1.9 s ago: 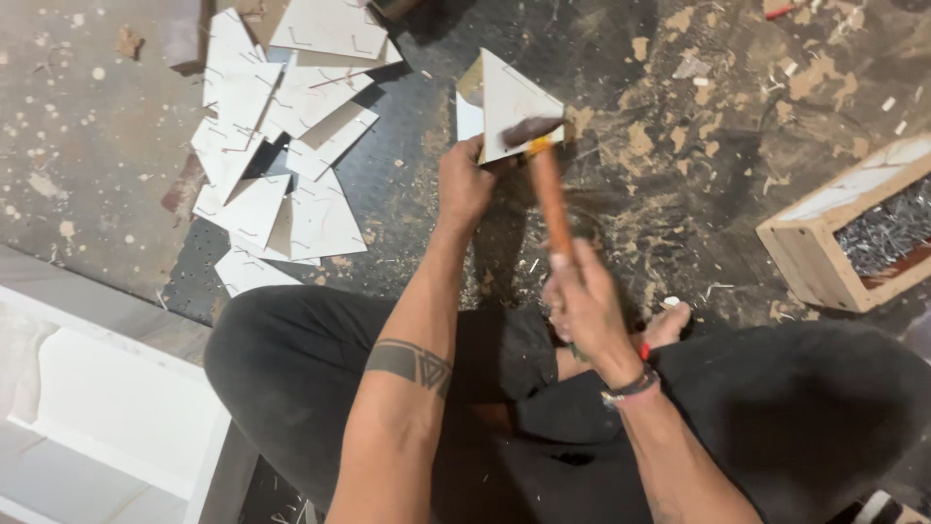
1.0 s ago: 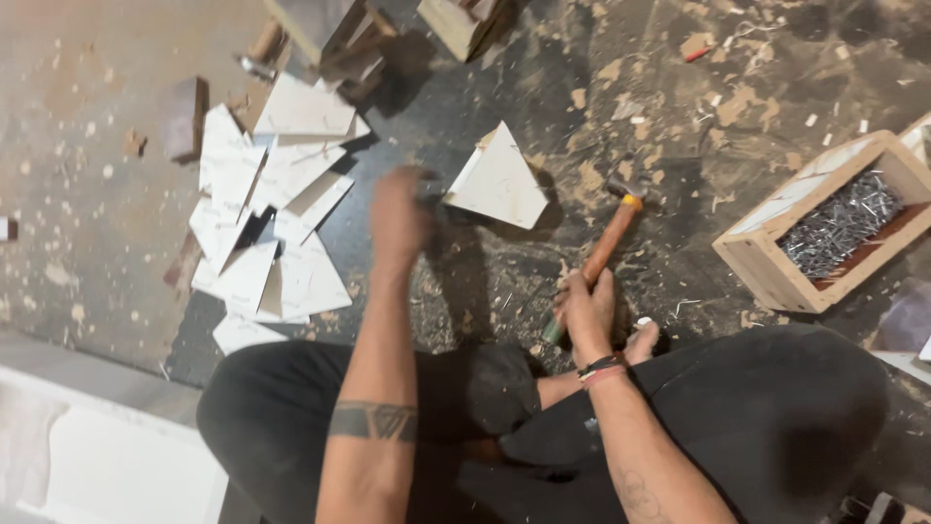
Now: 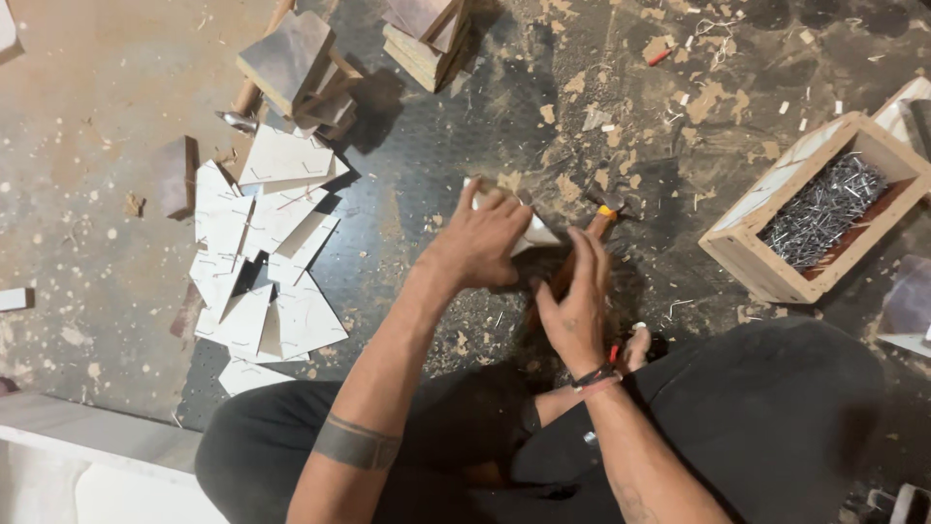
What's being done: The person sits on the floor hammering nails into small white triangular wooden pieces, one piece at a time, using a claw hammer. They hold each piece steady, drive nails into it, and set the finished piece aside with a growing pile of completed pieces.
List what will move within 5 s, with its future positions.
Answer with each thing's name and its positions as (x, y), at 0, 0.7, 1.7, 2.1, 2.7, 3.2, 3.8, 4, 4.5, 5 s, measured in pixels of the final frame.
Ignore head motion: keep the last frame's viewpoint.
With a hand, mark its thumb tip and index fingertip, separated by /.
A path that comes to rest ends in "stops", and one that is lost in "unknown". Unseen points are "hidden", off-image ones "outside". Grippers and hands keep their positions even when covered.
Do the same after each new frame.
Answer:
wooden-handled hammer: (572, 259) (563, 288) stops
white triangular wooden assembly: (516, 226) (501, 239) (524, 220) (518, 222) (523, 223) (533, 231) stops
left hand: (527, 277)/(522, 222) (510, 282)/(520, 231) (489, 265)/(471, 215) (485, 267)/(466, 215) (492, 269)/(459, 217) (492, 242)/(468, 213) (512, 257)/(480, 216) (509, 252)/(482, 215) (512, 278)/(489, 236) (518, 297)/(478, 245)
right hand: (540, 283)/(573, 234) (536, 263)/(529, 237) (548, 258)/(545, 241) (545, 262)/(547, 236) (552, 261)/(550, 243) (525, 279)/(522, 260) (540, 256)/(531, 250) (534, 259)/(527, 250) (541, 267)/(533, 260) (541, 261)/(534, 252)

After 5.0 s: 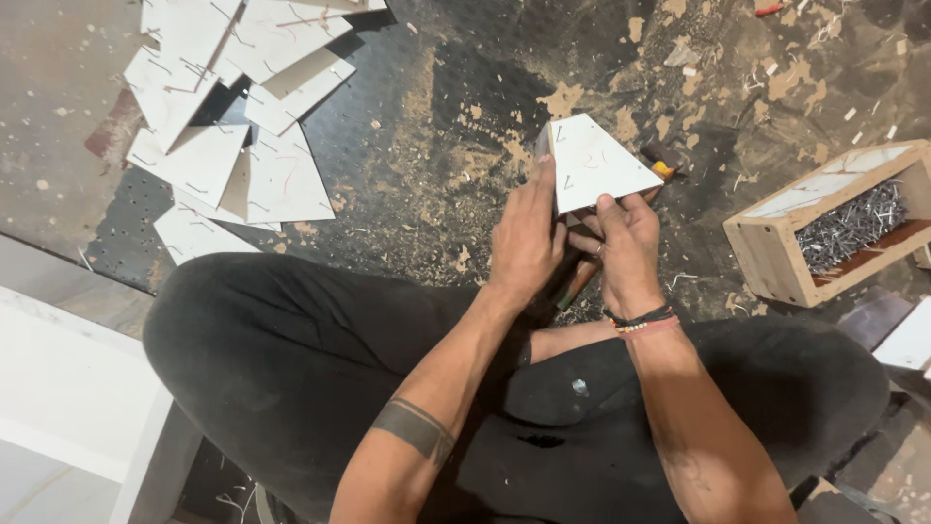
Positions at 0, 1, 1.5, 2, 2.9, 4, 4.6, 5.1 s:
wooden-handled hammer: (611, 236) (611, 236) (719, 220) (802, 176) (666, 243) (679, 236) (602, 217) (639, 225)
white triangular wooden assembly: (596, 166) (600, 164) (596, 161) (594, 164) (592, 165) (621, 182) (574, 177) (576, 206)
left hand: (559, 227)/(543, 157) (595, 191)/(549, 153) (591, 189)/(542, 153) (594, 191)/(542, 154) (598, 198)/(537, 161) (613, 198)/(584, 139) (558, 207)/(570, 116) (569, 194)/(542, 153)
right hand: (604, 197)/(592, 184) (622, 224)/(620, 225) (693, 257)/(712, 227) (775, 264)/(836, 182) (659, 278)/(659, 266) (689, 232)/(669, 228) (596, 234)/(596, 207) (625, 235)/(619, 219)

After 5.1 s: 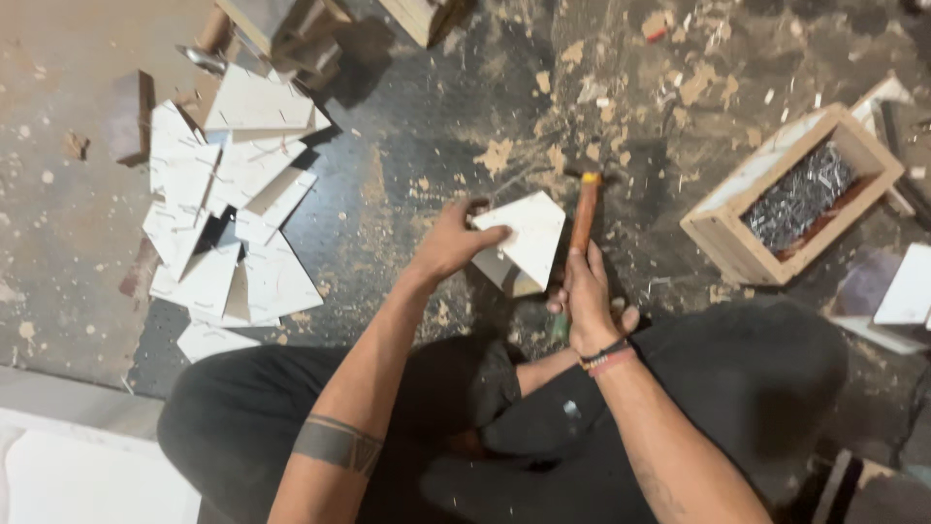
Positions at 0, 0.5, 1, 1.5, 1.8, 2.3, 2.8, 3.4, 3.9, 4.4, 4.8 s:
wooden-handled hammer: (580, 240) (554, 244) (552, 229) (550, 225) (530, 240) (530, 233) (522, 225) (537, 259) (544, 256) (560, 254) (531, 243)
white triangular wooden assembly: (521, 237) (500, 236) (447, 172) (442, 171) (432, 172) (426, 174) (416, 177) (416, 185) (427, 186) (458, 237) (462, 237)
left hand: (506, 228)/(482, 199) (484, 219)/(462, 195) (455, 198)/(445, 182) (448, 197)/(441, 186) (442, 199)/(436, 187) (434, 196)/(425, 186) (428, 200)/(419, 192) (442, 217)/(412, 180) (427, 218)/(413, 138) (452, 214)/(447, 200) (440, 205)/(434, 207)
right hand: (575, 252)/(569, 238) (549, 261)/(554, 232) (551, 260)/(563, 228) (547, 257)/(545, 236) (529, 259)/(531, 241) (532, 264)/(528, 252) (524, 253)/(516, 251) (535, 274)/(524, 274) (541, 267)/(529, 270) (557, 262)/(543, 261) (537, 276)/(535, 248)

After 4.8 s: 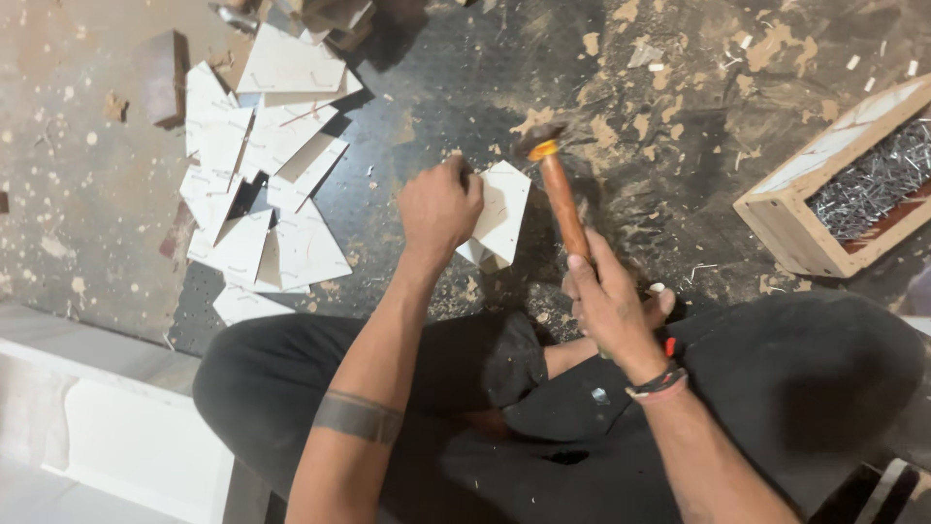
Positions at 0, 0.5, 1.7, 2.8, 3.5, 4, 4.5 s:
wooden-handled hammer: (569, 221) (558, 224) (590, 239) (545, 235) (568, 187) (585, 191) (558, 220)
white triangular wooden assembly: (495, 213) (492, 219) (489, 226) (485, 227) (486, 226) (487, 232) (488, 236)
left hand: (473, 178)/(466, 179) (461, 175)/(462, 176) (473, 189)/(461, 184) (435, 165)/(440, 160) (429, 176)/(427, 164) (433, 176)/(432, 163) (438, 178)/(438, 167)
right hand: (573, 258)/(573, 228) (568, 247)/(562, 227) (589, 253)/(577, 249) (550, 262)/(553, 237) (570, 243)/(567, 224) (585, 244)/(581, 229) (561, 262)/(560, 262)

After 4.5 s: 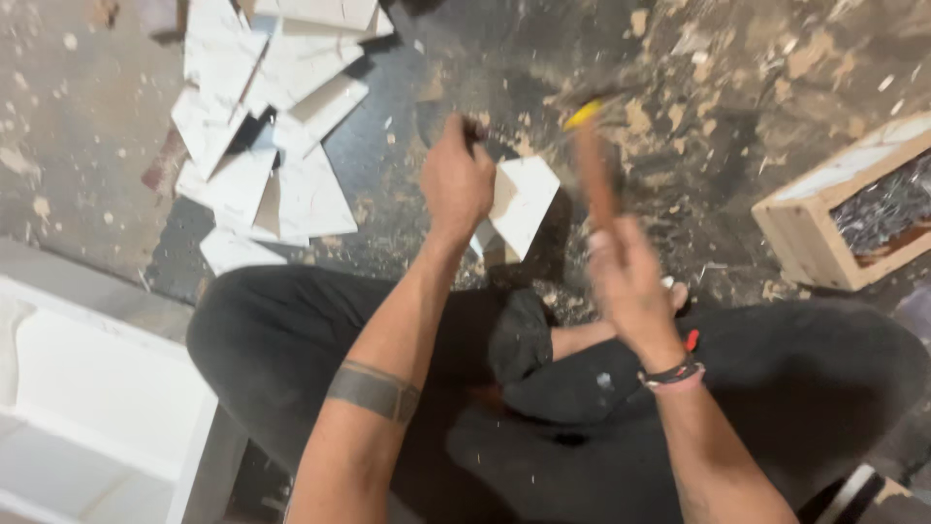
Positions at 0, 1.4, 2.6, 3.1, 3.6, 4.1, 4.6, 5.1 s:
wooden-handled hammer: (601, 196) (630, 215) (726, 211) (796, 225) (835, 232) (854, 244) (820, 207) (627, 204)
white triangular wooden assembly: (518, 205) (573, 184) (548, 124) (540, 120) (535, 113) (531, 110) stops
left hand: (475, 137)/(475, 125) (578, 243)/(538, 220) (533, 175)/(524, 160) (523, 173)/(519, 155) (518, 171)/(515, 142) (519, 169)/(511, 146) (512, 163)/(512, 132) (510, 165)/(505, 132)
right hand: (599, 240)/(594, 240) (622, 236)/(604, 244) (664, 246)/(661, 242) (718, 242)/(714, 238) (742, 243)/(735, 229) (766, 250)/(738, 244) (747, 232)/(702, 238) (616, 232)/(611, 246)

